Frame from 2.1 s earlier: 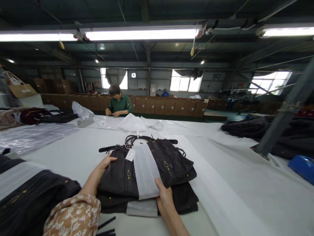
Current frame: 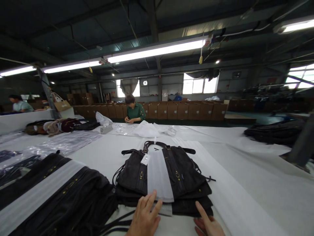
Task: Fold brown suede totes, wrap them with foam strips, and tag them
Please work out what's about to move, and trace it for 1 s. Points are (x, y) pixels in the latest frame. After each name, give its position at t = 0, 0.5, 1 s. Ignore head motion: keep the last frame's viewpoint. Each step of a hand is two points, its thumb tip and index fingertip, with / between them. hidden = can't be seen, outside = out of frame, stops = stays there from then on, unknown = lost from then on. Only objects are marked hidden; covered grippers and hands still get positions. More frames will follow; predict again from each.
left hand: (155, 214)/(162, 199) (152, 203)/(157, 191) (152, 197)/(154, 187)
right hand: (197, 202)/(203, 209) (186, 196)/(189, 200) unknown

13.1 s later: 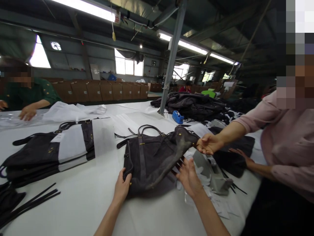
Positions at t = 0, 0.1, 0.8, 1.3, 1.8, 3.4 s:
dark brown suede tote without wrap: (155, 161) (154, 162) (152, 163) (146, 161) (146, 158) (156, 166)
left hand: (129, 172)/(126, 168) (130, 172)/(126, 168) (130, 173)/(127, 170) (129, 174)/(127, 170) (129, 174)/(127, 170) outside/(92, 215)
right hand: (191, 156)/(177, 152) (196, 159)/(181, 153) (211, 162)/(190, 156) (204, 160)/(183, 156) (206, 168)/(186, 165) (198, 181)/(195, 175)

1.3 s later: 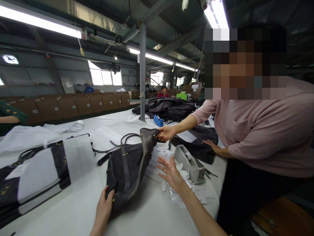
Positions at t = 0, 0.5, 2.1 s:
left hand: (112, 189)/(109, 186) (111, 189)/(109, 185) outside
right hand: (174, 156)/(159, 157) (176, 162)/(162, 164) (173, 176)/(172, 171)

